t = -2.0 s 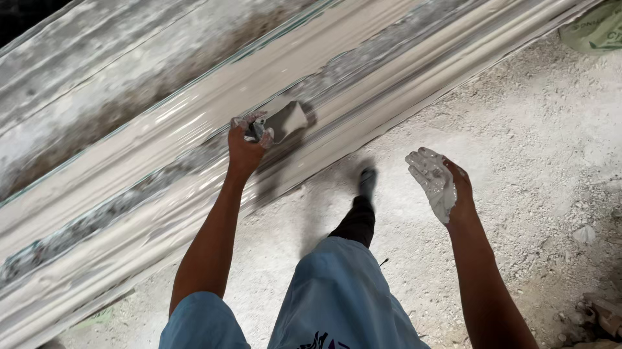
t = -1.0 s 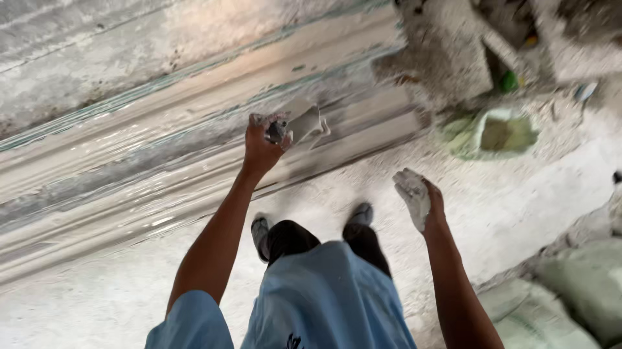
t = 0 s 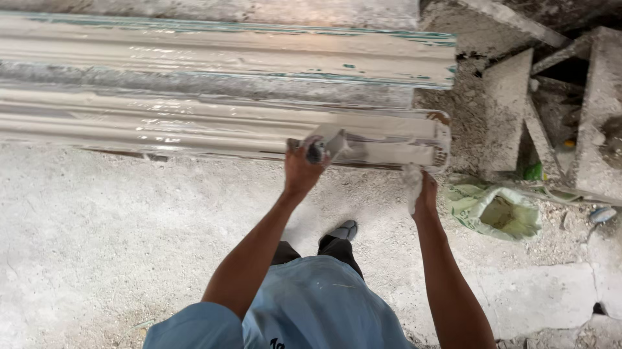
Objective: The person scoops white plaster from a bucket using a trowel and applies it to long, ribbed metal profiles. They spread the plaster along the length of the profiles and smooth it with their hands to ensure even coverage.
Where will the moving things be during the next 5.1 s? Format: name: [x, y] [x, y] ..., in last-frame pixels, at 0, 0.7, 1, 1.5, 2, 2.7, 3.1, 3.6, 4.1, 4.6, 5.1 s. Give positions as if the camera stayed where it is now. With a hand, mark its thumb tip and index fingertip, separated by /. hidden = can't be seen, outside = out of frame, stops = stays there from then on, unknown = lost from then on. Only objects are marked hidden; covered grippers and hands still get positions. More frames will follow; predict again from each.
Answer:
small rectangular plastic scoop container: [328, 144] [116, 121] [10, 125] outside outside outside outside outside outside outside hidden
left hand: [329, 157]/[317, 139] [144, 132]/[122, 116] [52, 139]/[22, 125] outside outside outside outside outside [31, 70]/[27, 76] [102, 80]/[93, 83] [206, 77]/[192, 76]
right hand: [423, 168]/[412, 164] [297, 147]/[292, 144] [219, 145]/[219, 146] [100, 112]/[104, 118] [58, 102]/[68, 107] [67, 68]/[77, 76] [38, 37]/[53, 42] [54, 43]/[63, 46] outside/[17, 64] [67, 74]/[83, 69] [169, 68]/[176, 61]

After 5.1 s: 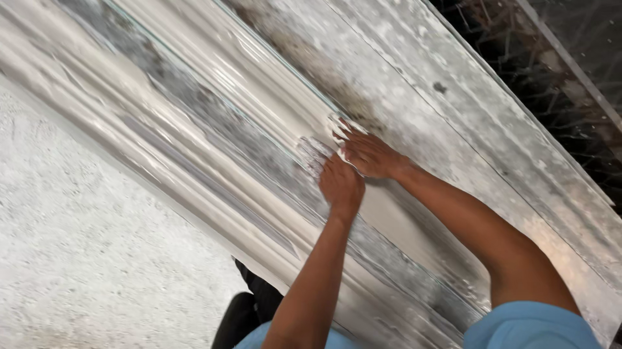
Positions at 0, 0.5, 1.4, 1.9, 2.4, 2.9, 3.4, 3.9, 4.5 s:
left hand: [351, 167]/[338, 155] [454, 239]/[442, 227] [538, 314]/[519, 304] outside outside outside outside outside outside
right hand: [341, 150]/[334, 134] [451, 225]/[436, 203] [504, 292]/[495, 292] [564, 283]/[567, 294] [476, 236]/[466, 247] [556, 306]/[543, 299] [560, 293]/[548, 282] [556, 316]/[543, 303] [554, 286]/[542, 275]

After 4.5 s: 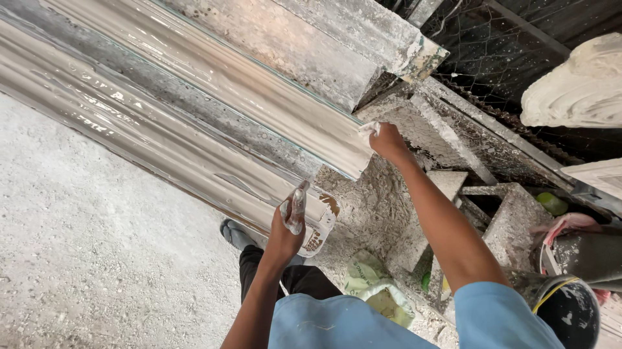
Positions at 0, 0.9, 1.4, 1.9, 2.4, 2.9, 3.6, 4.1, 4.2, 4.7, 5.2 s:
left hand: [301, 194]/[307, 186] [159, 195]/[170, 182] outside/[8, 238] outside outside outside outside outside outside outside [118, 202]/[128, 186]
right hand: [374, 135]/[367, 129] [305, 141]/[310, 129] [204, 142]/[207, 113] [88, 53]/[98, 25] outside outside outside [75, 65]/[89, 53] [101, 81]/[108, 66] [231, 140]/[242, 129] [321, 199]/[320, 181]

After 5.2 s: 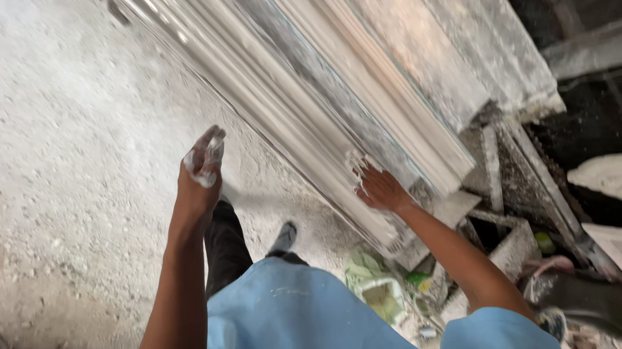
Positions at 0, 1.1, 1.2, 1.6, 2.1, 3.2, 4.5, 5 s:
left hand: [215, 144]/[216, 127] [263, 185]/[260, 168] [250, 179]/[249, 157] [145, 92]/[150, 83] outside outside outside [80, 86]/[88, 79]
right hand: [357, 187]/[358, 169] [399, 209]/[417, 186] [395, 213]/[414, 187] [323, 153]/[342, 120] outside outside [157, 8]/outside [284, 117]/[286, 97]

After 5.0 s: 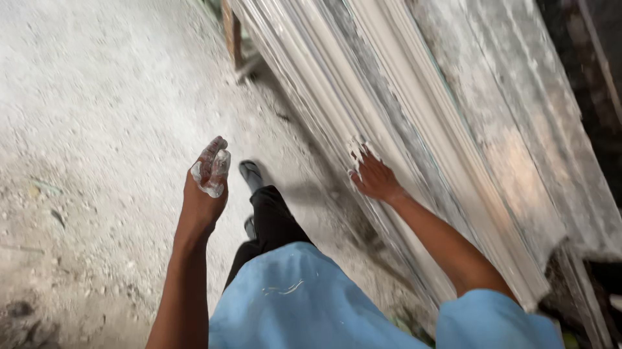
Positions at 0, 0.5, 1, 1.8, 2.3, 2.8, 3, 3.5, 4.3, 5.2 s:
left hand: [222, 152]/[219, 139] [322, 273]/[309, 249] [378, 323]/[364, 295] [355, 325]/[343, 297] [257, 282]/[252, 256] [165, 221]/[160, 200] [150, 180]/[145, 162] [73, 63]/[76, 53] outside outside
right hand: [352, 171]/[355, 151] [416, 267]/[414, 245] [458, 311]/[454, 292] [442, 320]/[465, 298] [385, 263]/[407, 241] [313, 137]/[335, 113] [280, 88]/[299, 63] [213, 8]/outside outside outside

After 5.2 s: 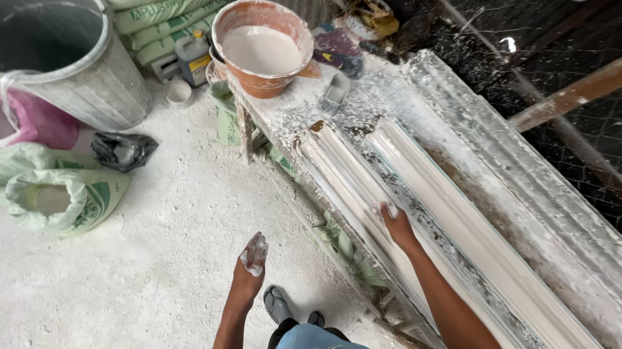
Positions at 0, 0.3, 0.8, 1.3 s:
left hand: [261, 256]/[260, 237] [272, 242]/[267, 229] [260, 249]/[250, 236] [289, 265]/[291, 243]
right hand: [383, 207]/[381, 207] [416, 250]/[415, 246] [435, 254]/[432, 246] outside/[428, 346]

